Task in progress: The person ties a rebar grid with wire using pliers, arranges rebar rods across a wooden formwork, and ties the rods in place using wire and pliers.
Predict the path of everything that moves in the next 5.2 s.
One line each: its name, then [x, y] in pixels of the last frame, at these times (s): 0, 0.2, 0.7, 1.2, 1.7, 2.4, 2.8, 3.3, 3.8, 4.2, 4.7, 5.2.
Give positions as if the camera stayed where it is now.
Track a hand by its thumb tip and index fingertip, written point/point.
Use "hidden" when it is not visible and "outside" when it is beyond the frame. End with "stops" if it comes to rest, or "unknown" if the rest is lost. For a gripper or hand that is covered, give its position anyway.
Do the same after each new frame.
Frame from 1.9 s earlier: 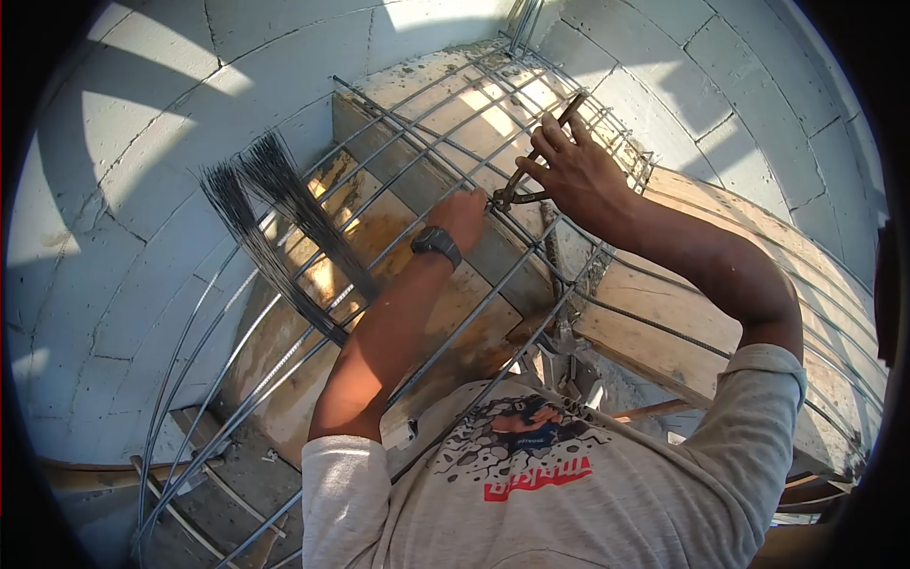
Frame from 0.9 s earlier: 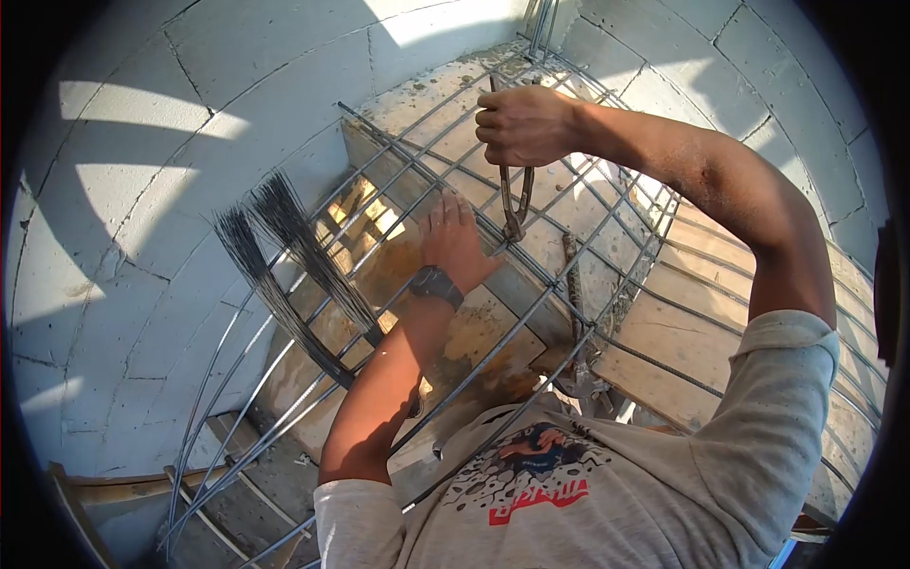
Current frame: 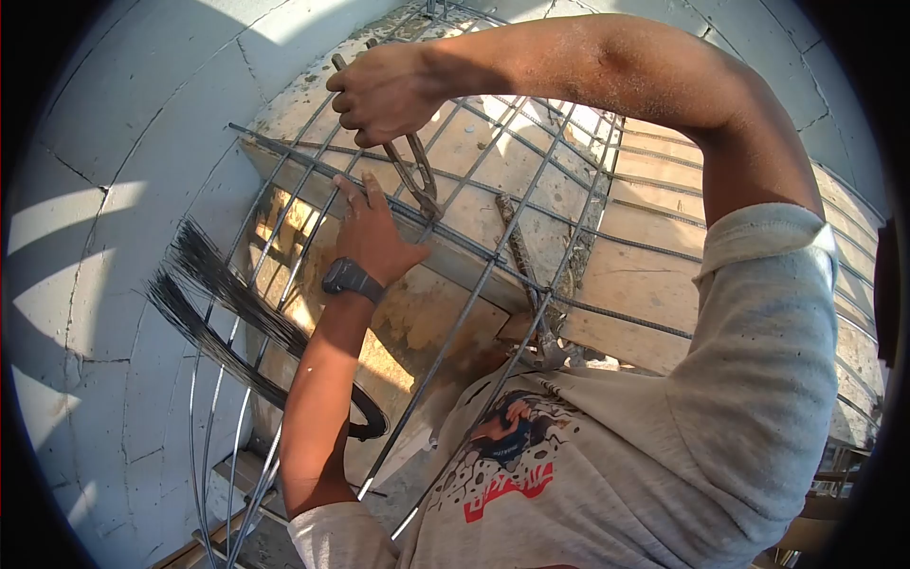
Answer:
metal tying pliers: [402, 159] [369, 174] [412, 171] [482, 182] [493, 186] [496, 228] [483, 212] [500, 232] [494, 247] [487, 206] [496, 228] [478, 194]
left hand: [420, 251]/[364, 178] [419, 247]/[368, 183] [412, 246]/[374, 180] [419, 247]/[376, 180] [418, 248]/[375, 182] [420, 248]/[376, 186] [421, 242]/[382, 183] [357, 195]/[375, 184] [371, 205]/[378, 176] [433, 236]/[424, 217] stops
right hand: [382, 130]/[383, 118] [349, 148]/[349, 137] [398, 133]/[407, 123] [505, 153]/[510, 143] [518, 184]/[529, 157] [540, 263]/[552, 233] [542, 204]/[516, 187] [556, 253]/[540, 227] [534, 284]/[533, 243] [547, 209]/[515, 171] [520, 248]/[563, 266] [498, 195]/[549, 191]

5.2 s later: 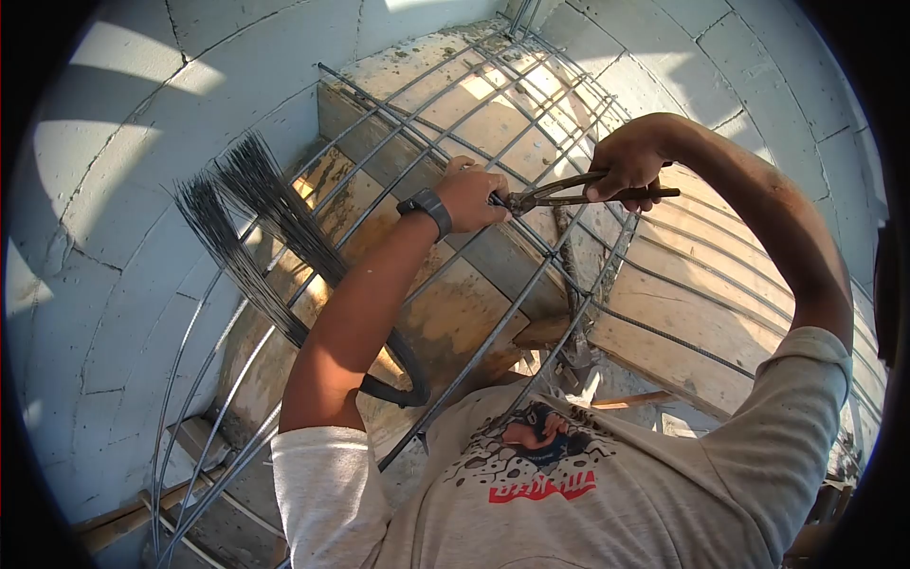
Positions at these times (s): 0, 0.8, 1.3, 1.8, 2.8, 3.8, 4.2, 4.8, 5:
metal tying pliers: [572, 191] [575, 205] [577, 209] [571, 230] [570, 209] hidden hidden [589, 205] [576, 200]
left hand: [505, 218]/[500, 203] [503, 216]/[500, 203] [487, 206]/[497, 200] [485, 209]/[494, 203] [503, 216]/[506, 206] [503, 210]/[503, 199] [496, 212]/[502, 202] [500, 220]/[505, 192] [499, 219]/[503, 185]
right hand: [591, 194]/[626, 202] [625, 243]/[622, 204] [634, 232]/[623, 211] [605, 273]/[615, 259] [570, 224]/[571, 196] [524, 225]/[508, 211] [518, 215]/[523, 192] [611, 215]/[608, 202] [611, 197]/[582, 173]

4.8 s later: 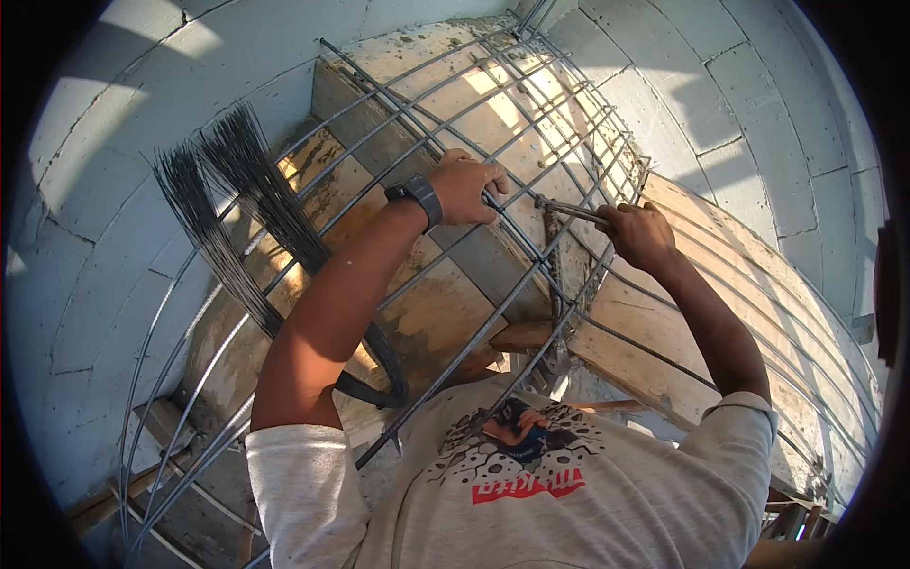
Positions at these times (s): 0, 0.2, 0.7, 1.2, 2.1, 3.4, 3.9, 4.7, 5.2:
metal tying pliers: [583, 213] [573, 209] [562, 181] [556, 186] [568, 201] [553, 204] [555, 204] [551, 209] [546, 194]
right hand: [604, 226]/[602, 213] [608, 209]/[582, 181] [592, 178]/[545, 146] [578, 190]/[541, 157] [589, 202]/[572, 170] [573, 219]/[599, 215] [585, 222]/[588, 189] [602, 225]/[590, 190] [550, 193]/[620, 199]

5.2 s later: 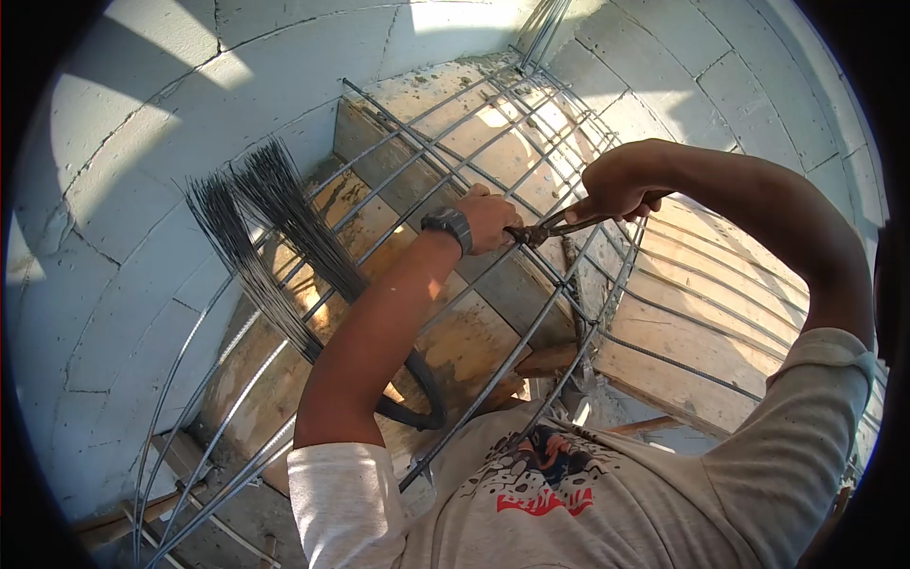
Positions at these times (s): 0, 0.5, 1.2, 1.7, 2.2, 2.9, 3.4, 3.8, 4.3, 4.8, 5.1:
metal tying pliers: [569, 219] [566, 207] [571, 213] [574, 223] [571, 207] [593, 232] [605, 247] stops
U-shaped bundle of black tie wire: [324, 253] [324, 253] [324, 253] [324, 253] [324, 253] [324, 253] [324, 253] [347, 242] [588, 145] [587, 191] [575, 173]
long steel rebar rod: [199, 319] [199, 319] [199, 319] [199, 319] [199, 319] [199, 319] [199, 319] [199, 319] [181, 413] [189, 345] [157, 291]
left hand: [507, 241]/[513, 233] [506, 242]/[512, 232] [507, 242]/[512, 232] [506, 240]/[519, 215] [507, 241]/[516, 216] [509, 234]/[524, 211] [301, 293]/[265, 269] [295, 436]/[255, 429] [199, 388]/[181, 382] [198, 327]/[183, 344] [166, 291]/[155, 315]
right hand: [571, 219]/[633, 219] [590, 215]/[577, 175] [610, 225]/[616, 191] [595, 223]/[625, 215] [606, 198]/[594, 176] [623, 259]/[626, 244] [408, 339]/[380, 251] [378, 297]/[348, 252] [637, 199]/[606, 162] [548, 160]/[538, 138] [388, 122]/[400, 107]

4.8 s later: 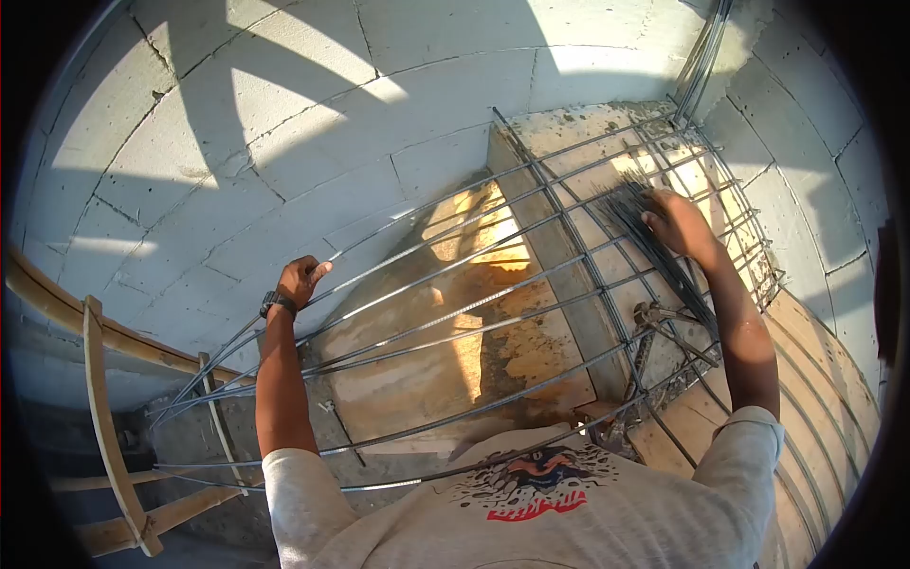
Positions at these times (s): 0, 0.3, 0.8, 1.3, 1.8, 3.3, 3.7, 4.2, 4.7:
long steel rebar rod: [316, 270] [305, 233] [323, 242] [318, 251] [321, 250] [282, 287] [281, 298] [281, 293] [296, 273]
left hand: [330, 263]/[314, 270] [315, 231]/[301, 244] [321, 244]/[304, 258] [324, 247]/[305, 261] [338, 242]/[320, 255] [273, 291]/[260, 311] [255, 294]/[250, 312] [249, 404]/[241, 399] [230, 511]/[227, 511]
right hand: [645, 219]/[644, 195] [514, 156]/[531, 143] [490, 139]/[518, 131] [503, 133]/[527, 137] [492, 137]/[514, 126] [372, 234]/[385, 227] [356, 252]/[363, 243] [355, 252]/[366, 242] [362, 243]/[372, 226]

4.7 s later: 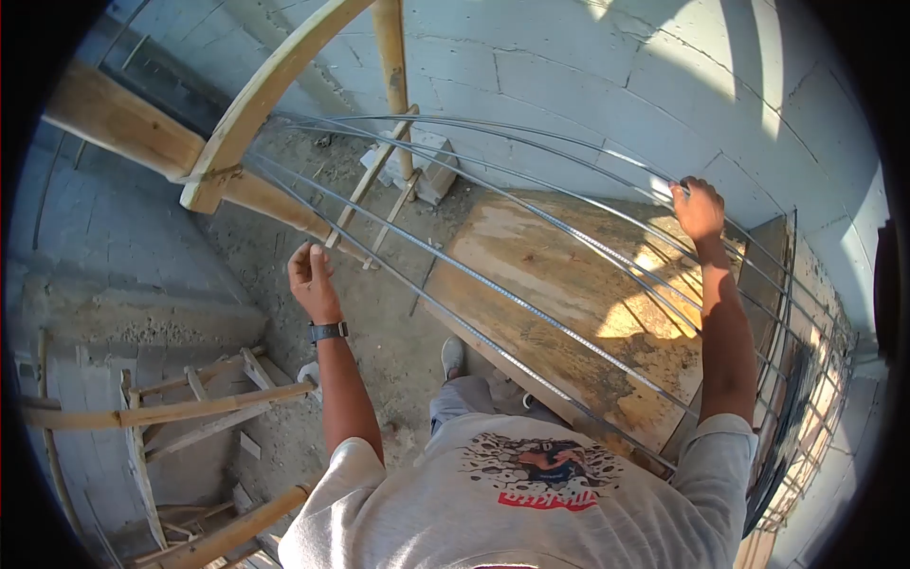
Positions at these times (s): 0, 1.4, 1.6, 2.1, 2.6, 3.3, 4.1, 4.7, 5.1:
long steel rebar rod: [562, 138] [414, 121] stops
left hand: [316, 248]/[309, 244] [332, 225]/[329, 212] [339, 237]/[339, 220] [307, 238]/[321, 213] [282, 195]/[288, 190] [277, 135]/[293, 141] [421, 188]/[438, 199] [450, 154]/[463, 163] [452, 156]/[463, 160]
right hand: [674, 185]/[685, 183] [234, 198]/[275, 176] [261, 182]/[278, 181] [275, 181]/[295, 197] [300, 188]/[310, 211] [286, 185]/[297, 201] [296, 185]/[305, 195] [319, 152]/[324, 163] [328, 154]/[335, 166]

